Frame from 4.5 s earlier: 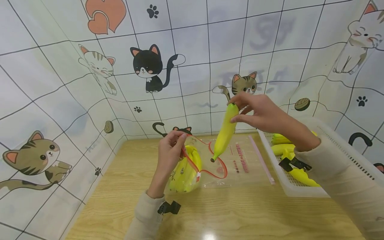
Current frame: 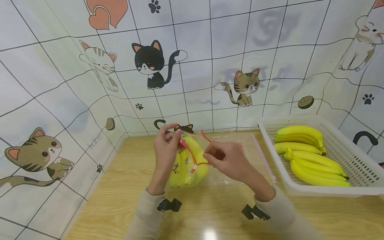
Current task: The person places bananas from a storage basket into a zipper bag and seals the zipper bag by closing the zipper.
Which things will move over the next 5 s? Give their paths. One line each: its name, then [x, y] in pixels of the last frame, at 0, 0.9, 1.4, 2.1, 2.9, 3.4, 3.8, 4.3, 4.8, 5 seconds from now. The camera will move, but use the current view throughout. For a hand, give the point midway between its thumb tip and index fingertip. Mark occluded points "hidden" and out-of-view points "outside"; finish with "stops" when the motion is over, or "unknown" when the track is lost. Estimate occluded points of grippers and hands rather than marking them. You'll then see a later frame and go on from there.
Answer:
single yellow banana: [197, 153] [202, 147] [204, 148] [209, 151] [210, 153] hidden hidden hidden hidden hidden
cartoon-printed bag with red zipper: [188, 162] [196, 169] [202, 173] [207, 174] [207, 177] [209, 176] [209, 177] [211, 178] [214, 177] [215, 177]
cluster of yellow bananas: [182, 169] [195, 171] [200, 177] [206, 182] [206, 183] [207, 184] [207, 185] [209, 186] [212, 185] [213, 186]
left hand: [181, 128] [183, 127] [190, 132] [197, 138] [220, 128] [234, 137] [236, 137] [237, 138] [232, 137] [231, 137]
right hand: [206, 158] [213, 151] [218, 142] [229, 136] [232, 136] [234, 139] [236, 139] [239, 139] [242, 139] [243, 139]

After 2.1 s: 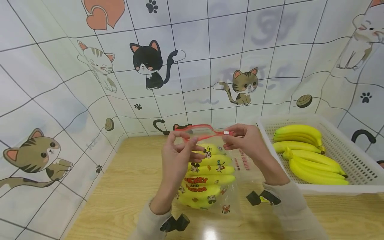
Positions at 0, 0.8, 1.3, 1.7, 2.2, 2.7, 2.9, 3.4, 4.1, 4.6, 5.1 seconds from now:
cartoon-printed bag with red zipper: [205, 173] [205, 177] [207, 176] [207, 176] [210, 177] [212, 177] [213, 176] [216, 175] [222, 173] [223, 172] [225, 169]
cluster of yellow bananas: [205, 181] [205, 183] [205, 183] [205, 185] [208, 185] [211, 185] [212, 185] [216, 183] [221, 181] [222, 179] [224, 178]
left hand: [196, 138] [218, 128] [233, 136] [234, 136] [235, 137] [230, 136] [230, 136] [221, 135] [203, 135] [184, 138] [184, 139]
right hand: [227, 135] [231, 136] [232, 138] [234, 138] [237, 138] [241, 138] [242, 138] [247, 137] [257, 134] [262, 133] [262, 134]

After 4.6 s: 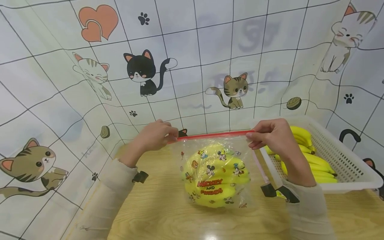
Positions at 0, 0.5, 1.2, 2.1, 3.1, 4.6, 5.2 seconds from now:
cartoon-printed bag with red zipper: [215, 173] [217, 171] [218, 171] [204, 162] [158, 161] [148, 160] [145, 160]
cluster of yellow bananas: [214, 181] [216, 180] [218, 179] [203, 171] [157, 168] [147, 166] [142, 166]
left hand: [177, 141] [177, 143] [189, 150] [189, 163] [145, 156] [130, 152] [164, 143]
right hand: [251, 135] [251, 135] [246, 152] [232, 132] [177, 160] [165, 166] [194, 151]

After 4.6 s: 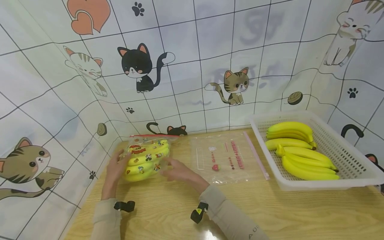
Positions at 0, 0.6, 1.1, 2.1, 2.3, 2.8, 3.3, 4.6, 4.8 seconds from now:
clear bag with pink zipper: [229, 157] [229, 157] [228, 157] [204, 161] [204, 162] [208, 161] [203, 163] [202, 166] [201, 167]
left hand: [128, 150] [162, 141] [224, 172] [235, 159] [233, 160] [232, 155] [223, 157] [182, 159] [178, 160]
right hand: [163, 165] [193, 149] [232, 137] [244, 135] [243, 136] [238, 141] [229, 150] [232, 161] [232, 159]

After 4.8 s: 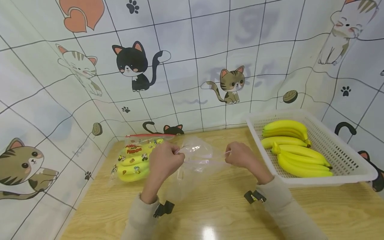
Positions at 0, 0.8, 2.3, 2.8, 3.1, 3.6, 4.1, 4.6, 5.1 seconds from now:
clear bag with pink zipper: [198, 165] [198, 168] [192, 168] stops
bunch of three bananas: [286, 130] [286, 130] hidden hidden hidden [281, 111] [254, 103] [220, 120] [212, 132]
left hand: [175, 159] [192, 143] [189, 141] stops
right hand: [229, 157] [219, 151] unknown

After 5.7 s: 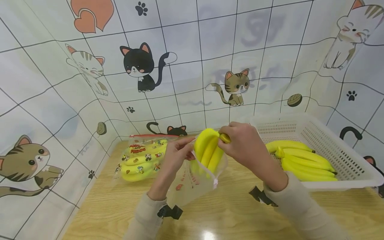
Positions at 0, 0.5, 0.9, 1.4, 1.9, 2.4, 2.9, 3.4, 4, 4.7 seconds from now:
clear bag with pink zipper: [194, 172] [192, 172] [192, 173] [192, 172] [194, 172] [196, 171] [193, 170] [187, 168] [188, 163] [185, 164]
bunch of three bananas: [208, 152] [203, 158] [200, 166] [193, 170] [189, 171] [187, 173] [186, 174] [184, 172] [183, 167] [180, 168]
left hand: [197, 142] [198, 142] [199, 141] [198, 140] [201, 140] [203, 142] [199, 139] [191, 136] [180, 131] [176, 137]
right hand: [223, 137] [218, 142] [213, 148] [207, 154] [201, 151] [199, 150] [195, 155] [197, 158] [241, 129] [290, 144]

